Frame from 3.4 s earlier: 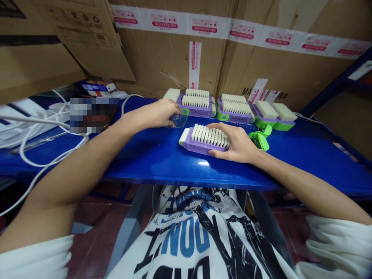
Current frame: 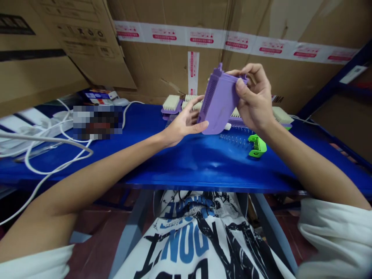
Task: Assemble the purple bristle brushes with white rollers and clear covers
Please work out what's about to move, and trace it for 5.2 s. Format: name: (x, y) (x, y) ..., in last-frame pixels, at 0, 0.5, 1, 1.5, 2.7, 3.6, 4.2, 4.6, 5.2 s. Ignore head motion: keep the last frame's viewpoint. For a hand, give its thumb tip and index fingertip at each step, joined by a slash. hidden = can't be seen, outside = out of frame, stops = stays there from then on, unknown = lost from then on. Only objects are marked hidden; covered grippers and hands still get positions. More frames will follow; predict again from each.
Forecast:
purple bristle brush: (220, 102) (164, 75) (153, 102) stops
purple bristle brush: (194, 110) (194, 110) (194, 110) (194, 109) (227, 96) (194, 142) (197, 153) (205, 160) (204, 156)
white roller with green ends: hidden hidden hidden hidden hidden (213, 146) (217, 159) (226, 167) (225, 162)
clear plastic cover: hidden hidden hidden hidden hidden (224, 146) (214, 127) (193, 108) (194, 119)
green end cap with spring: (184, 116) (184, 116) (184, 116) (184, 116) (206, 98) hidden hidden hidden hidden
left hand: (208, 127)/(209, 96) (177, 95)/(160, 67) (163, 104)/(146, 97) (165, 101)/(156, 97) (170, 98)/(159, 88) (193, 155)/(195, 133) (192, 164)/(206, 140) (196, 169)/(211, 148) (197, 168)/(210, 143)
right hand: (235, 84)/(237, 77) (234, 79)/(244, 72) (221, 97)/(226, 90) (200, 112)/(194, 95) (220, 116)/(225, 90) (215, 160)/(209, 134) (211, 136)/(196, 115) (187, 109)/(187, 104) (196, 120)/(191, 111)

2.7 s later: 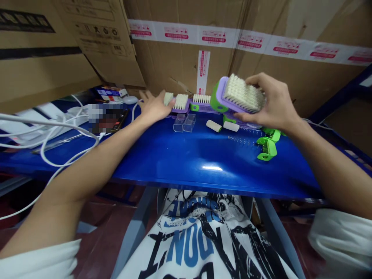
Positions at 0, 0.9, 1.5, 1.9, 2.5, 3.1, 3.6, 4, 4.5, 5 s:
purple bristle brush: (238, 95) (201, 142) (204, 153) (212, 161) (211, 157) (205, 152) (205, 152) (203, 149) (209, 128) (205, 133)
white roller with green ends: hidden (221, 147) (225, 160) (234, 169) (233, 163) (232, 162) (232, 162) (226, 159) (224, 109) (210, 111)
clear plastic cover: hidden (232, 148) (222, 128) (201, 107) (201, 119) (199, 120) (197, 120) (197, 120) hidden hidden
green end cap with spring: (217, 98) hidden hidden hidden hidden (186, 155) (186, 155) hidden hidden hidden
left hand: (179, 96)/(167, 87) (200, 155)/(202, 132) (199, 164)/(214, 140) (203, 169)/(220, 149) (204, 168)/(218, 144) (186, 126)/(190, 119) (192, 134)/(202, 117) (200, 160)/(212, 135) (209, 132)/(208, 108) (206, 134)/(193, 108)
right hand: (230, 116)/(236, 90) (222, 161)/(217, 134) (218, 136)/(204, 114) (195, 108)/(195, 103) (204, 120)/(198, 110) (199, 128)/(198, 117) (202, 103)/(202, 100) (225, 168)/(218, 148) (216, 116)/(210, 108) (201, 117)/(196, 111)

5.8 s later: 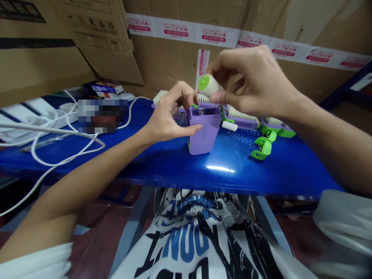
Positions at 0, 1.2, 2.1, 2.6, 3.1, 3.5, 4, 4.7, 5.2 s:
purple bristle brush: (204, 129) (198, 115) (205, 141) (209, 139) (205, 131) (212, 130) (219, 143) (221, 148) (204, 125)
white roller with green ends: (210, 86) hidden (211, 127) stops
green end cap with spring: hidden hidden (221, 150) (224, 148) (225, 135) (233, 139) (244, 145) (247, 155) (237, 121)
left hand: (207, 131)/(189, 104) (186, 103)/(184, 88) (201, 154)/(210, 121) (205, 152)/(213, 126) (213, 141)/(207, 119) (212, 144)/(209, 119) (210, 153)/(224, 128) (213, 160)/(226, 133) (206, 138)/(206, 112)
right hand: (205, 99)/(207, 87) (217, 101)/(208, 98) (215, 156)/(210, 130) (216, 153)/(212, 127) (218, 137)/(210, 123) (222, 140)/(213, 115) (232, 165)/(225, 129) (225, 138)/(234, 135) (231, 139)/(227, 106)

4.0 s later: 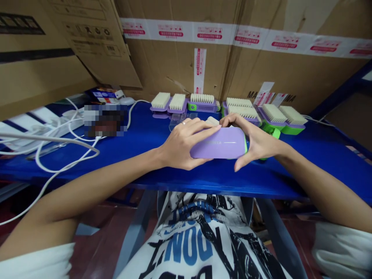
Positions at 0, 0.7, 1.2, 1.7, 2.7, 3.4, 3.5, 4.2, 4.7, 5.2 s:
purple bristle brush: (219, 144) (222, 149) (205, 126) (168, 79) (208, 83) (197, 106) (197, 108) (204, 109) stops
purple bristle brush: (202, 102) (202, 102) (202, 102) (202, 102) (202, 102) (202, 102) (202, 102) (199, 98) (199, 97) (199, 87)
green end cap with spring: (246, 145) (249, 156) (239, 120) (244, 124) (228, 142) stops
green end cap with spring: (192, 107) (192, 107) (192, 107) (192, 107) (192, 107) hidden hidden hidden hidden (190, 92)
left hand: (210, 155)/(223, 129) (212, 162)/(225, 134) (205, 140)/(204, 113) (157, 74)/(172, 74) (193, 133)/(195, 117) (164, 105)/(156, 97) (171, 110)/(160, 99) (166, 109)/(157, 99) stops
right hand: (232, 168)/(224, 130) (224, 140)/(234, 136) (230, 140)/(226, 106) (234, 136)/(229, 113) (211, 103)/(204, 68) (204, 117)/(196, 98) (203, 120)/(198, 100) (202, 101)/(199, 93) (203, 104)/(198, 93) (198, 90)/(201, 73)

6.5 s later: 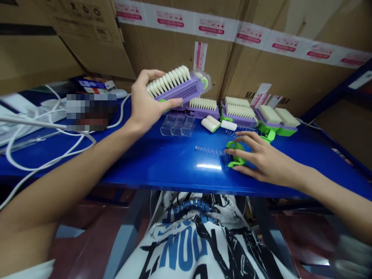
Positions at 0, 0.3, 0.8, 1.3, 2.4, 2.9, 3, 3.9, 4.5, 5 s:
purple bristle brush: (174, 88) (192, 87) hidden (177, 85) (163, 88) (164, 89) (167, 90) hidden hidden (265, 91)
white roller with green ends: (202, 81) (206, 86) (234, 123) (202, 76) (196, 81) (196, 82) (203, 86) (230, 130) (249, 123) (251, 120)
clear plastic cover: (177, 126) (177, 126) (177, 126) (177, 126) (177, 126) (161, 124) (160, 123) hidden hidden hidden
clear plastic cover: (167, 125) (167, 125) (167, 125) (167, 125) (167, 125) (150, 126) stops
clear plastic cover: (188, 126) (188, 126) (188, 126) (188, 126) (188, 126) (171, 123) (171, 122) hidden hidden hidden
clear plastic cover: (206, 81) (212, 85) (247, 127) (233, 126) (194, 129) (180, 124) (182, 127) stops
green end cap with spring: (235, 153) (262, 163) (259, 166) stops
green end cap with spring: (162, 102) (165, 105) (185, 129) (157, 100) (159, 108) (160, 109) (163, 110) (183, 113) (190, 122) (184, 106)
left hand: (185, 97)/(164, 77) (189, 103)/(168, 79) (207, 137)/(198, 101) (179, 93)/(160, 67) (179, 97)/(161, 80) (179, 98)/(162, 80) (183, 104)/(169, 82) (191, 118)/(195, 99) (199, 135)/(201, 101) (193, 128)/(193, 91)
right hand: (231, 168)/(221, 155) (254, 181)/(246, 160) (221, 138)/(219, 102) (220, 134)/(218, 117) (192, 136)/(194, 127) (183, 124)/(187, 108) (195, 116)/(200, 97) (206, 134)/(219, 106) (226, 134)/(227, 103) (280, 112)/(255, 92)

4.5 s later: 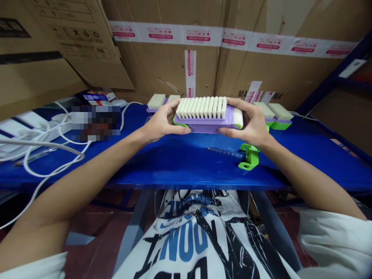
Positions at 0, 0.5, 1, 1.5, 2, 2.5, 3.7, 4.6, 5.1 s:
purple bristle brush: (205, 115) (238, 88) (282, 52) (204, 109) (193, 105) (217, 108) (209, 138) (255, 85) (224, 81)
white roller with green ends: (238, 119) (239, 116) (239, 112) (240, 109) (225, 103) (237, 74) (215, 111) (194, 117) (193, 125)
green end cap with spring: (180, 122) (172, 108) (181, 129) (188, 139) stops
left hand: (192, 134)/(192, 103) (185, 127)/(183, 94) (191, 141)/(195, 127) (196, 138)/(190, 89) (192, 115)/(186, 100) (190, 131)/(197, 97) (229, 119)/(228, 112) (199, 124)/(200, 118) (197, 125)/(198, 124)
right hand: (216, 131)/(216, 102) (262, 106)/(241, 89) (297, 71)/(276, 67) (223, 127)/(222, 95) (223, 114)/(226, 97) (229, 105)/(248, 85) (218, 143)/(223, 111) (281, 69)/(287, 72) (234, 78)/(251, 81)

